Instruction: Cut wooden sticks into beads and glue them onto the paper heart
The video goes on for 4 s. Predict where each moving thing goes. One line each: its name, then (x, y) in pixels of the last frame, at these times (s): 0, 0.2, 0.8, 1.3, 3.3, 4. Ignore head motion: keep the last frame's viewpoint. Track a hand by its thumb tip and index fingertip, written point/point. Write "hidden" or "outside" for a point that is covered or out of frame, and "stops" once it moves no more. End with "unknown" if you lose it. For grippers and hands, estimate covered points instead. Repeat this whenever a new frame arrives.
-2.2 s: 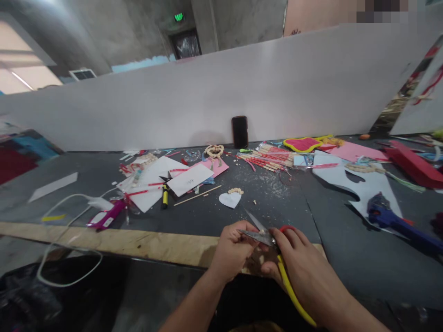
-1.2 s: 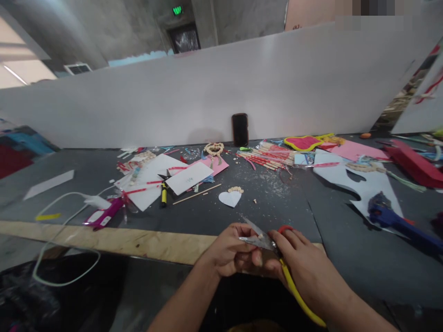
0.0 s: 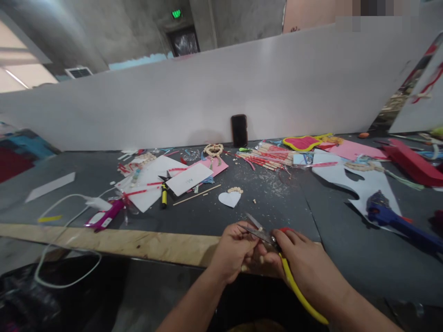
scissors with yellow and red handles: (277, 246) (279, 242) (289, 218) (302, 202) (307, 206) (307, 206)
short wooden stick piece: (253, 236) (249, 232) (242, 223) (236, 217) hidden hidden
left hand: (263, 232)/(260, 239) (258, 226)/(263, 238) (246, 215)/(251, 225) (235, 217)/(238, 225) (237, 218)/(237, 225) (239, 217)/(242, 223)
right hand: (270, 251)/(272, 240) (271, 242)/(277, 244) (283, 223)/(286, 209) (297, 200)/(299, 198) (259, 190)/(259, 182) (257, 191)/(257, 185)

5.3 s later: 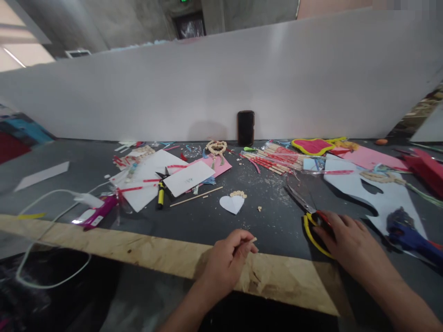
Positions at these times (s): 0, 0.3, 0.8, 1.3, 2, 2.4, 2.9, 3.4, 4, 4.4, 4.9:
scissors with yellow and red handles: (314, 219) (321, 213) (311, 252) (283, 260) (280, 260) (280, 258) (285, 262) (283, 258) (284, 260) (282, 255) (283, 259)
short wooden stick piece: (254, 240) (252, 240) (249, 232) (250, 233) (248, 238) (248, 235) (253, 240) (252, 242) (255, 246) (254, 240) (256, 250)
left hand: (249, 242)/(253, 241) (252, 242)/(254, 245) (248, 232)/(251, 235) (251, 233)/(252, 237) (253, 237)/(255, 240) (256, 236)/(259, 244) (262, 237)/(269, 253) (260, 240)/(261, 243) (264, 244)/(269, 252) (261, 239)/(260, 241) (263, 249)/(265, 254)
right hand: (316, 227)/(317, 215) (324, 225)/(326, 213) (294, 279)/(303, 235) (276, 298)/(278, 248) (289, 288)/(276, 242) (283, 280)/(275, 240) (284, 266)/(277, 240) (286, 274)/(277, 235) (279, 266)/(277, 239) (278, 260)/(274, 235) (278, 266)/(273, 236)

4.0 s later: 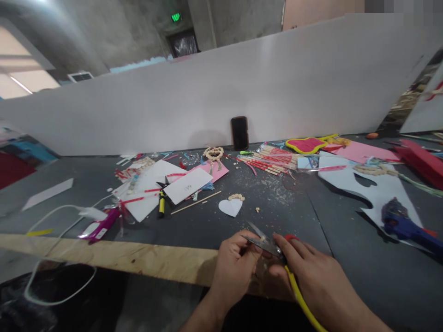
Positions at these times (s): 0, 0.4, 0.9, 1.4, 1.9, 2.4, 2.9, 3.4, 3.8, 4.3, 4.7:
scissors with yellow and red handles: (282, 257) (279, 253) (280, 257) (278, 253) (280, 257) (276, 252) (276, 252) (276, 254) (273, 248) stops
short wooden stick piece: (252, 245) (250, 240) (253, 249) (254, 243) (252, 251) (248, 243) (243, 240) (247, 244) (247, 239) (247, 245) (249, 241)
left hand: (260, 242)/(265, 250) (258, 238)/(257, 240) (260, 248)/(261, 252) (260, 242)/(259, 244) (260, 251)/(261, 254) (260, 241)/(257, 249) (257, 243)/(256, 247) (264, 243)/(258, 249) (258, 239)/(253, 239) (260, 244)/(256, 246) (259, 241)/(254, 244)
right hand: (276, 263)/(274, 237) (276, 257)/(271, 233) (276, 264)/(270, 234) (273, 258)/(271, 238) (264, 289)/(269, 235) (271, 256)/(268, 238) (267, 271)/(266, 232) (272, 257)/(267, 235) (272, 250)/(267, 231) (264, 276)/(266, 232) (270, 253)/(267, 238)

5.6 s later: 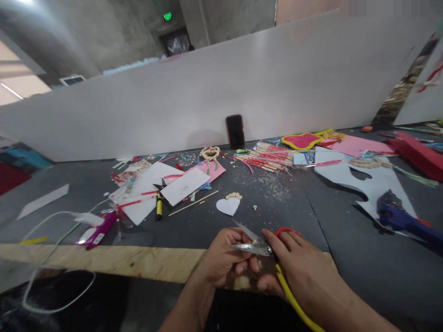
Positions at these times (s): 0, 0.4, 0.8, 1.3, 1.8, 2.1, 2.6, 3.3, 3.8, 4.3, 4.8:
scissors with yellow and red handles: (273, 255) (275, 247) (277, 248) (283, 244) (284, 232) (283, 235) (292, 235) (315, 234) (313, 234) (317, 234) (289, 247)
short wooden stick piece: (246, 237) (246, 236) (248, 234) (253, 228) (257, 222) (260, 221) (258, 210) hidden hidden (243, 200) (257, 227)
left hand: (258, 249)/(254, 251) (255, 233)/(257, 239) (257, 228)/(258, 237) (238, 222)/(234, 233) (259, 225)/(262, 226) (261, 222)/(262, 226) (256, 215)/(258, 217) (253, 201)/(255, 204) (252, 202)/(254, 204) (246, 204)/(247, 200) (256, 229)/(258, 231)
right hand: (263, 272)/(263, 234) (269, 249)/(268, 237) (269, 251)/(267, 242) (282, 261)/(273, 223) (293, 239)/(280, 216) (292, 242)/(279, 221) (297, 245)/(292, 221) (314, 242)/(314, 219) (315, 244)/(313, 220) (316, 242)/(315, 218) (287, 261)/(285, 232)

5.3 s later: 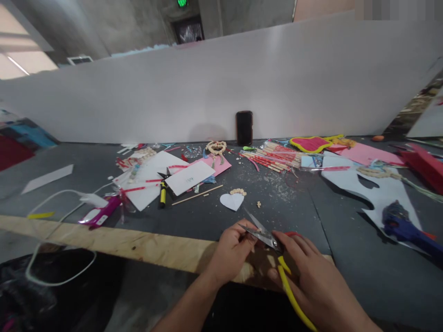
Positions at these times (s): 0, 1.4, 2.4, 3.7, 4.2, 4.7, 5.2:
scissors with yellow and red handles: (279, 249) (285, 258) (287, 256) (286, 255) (286, 250) (284, 256) (285, 250)
short wooden stick piece: (248, 233) (254, 245) (258, 242) (258, 240) (257, 233) (256, 241) (256, 234)
left hand: (259, 232)/(259, 239) (263, 251)/(266, 253) (272, 246)/(269, 249) (273, 244)/(268, 247) (266, 231)/(267, 238) (270, 241)/(267, 248) (266, 233)/(267, 241)
right hand: (276, 265)/(273, 234) (270, 282)/(276, 238) (278, 268)/(278, 237) (277, 264)/(280, 249) (278, 257)/(280, 251) (275, 266)/(277, 242) (277, 254)/(282, 256)

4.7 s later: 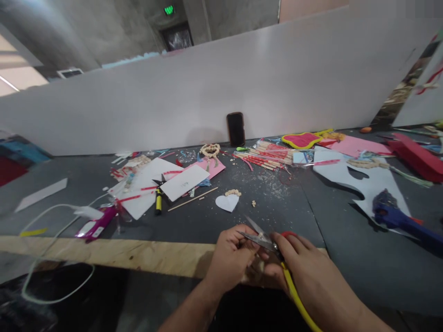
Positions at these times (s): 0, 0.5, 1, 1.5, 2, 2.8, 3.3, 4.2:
scissors with yellow and red handles: (278, 252) (279, 246) (302, 226) (302, 219) stops
short wooden stick piece: (249, 240) (249, 232) hidden hidden hidden hidden hidden (243, 196)
left hand: (262, 238)/(260, 246) (259, 231)/(261, 239) (237, 215)/(239, 221) (249, 168)/(251, 169) (250, 163)/(249, 165) (252, 167)/(250, 173) (254, 197)/(254, 202) (252, 201)/(247, 198)
right hand: (270, 263)/(271, 239) (271, 250)/(277, 253) (296, 231)/(298, 215) (306, 230)/(303, 211) stops

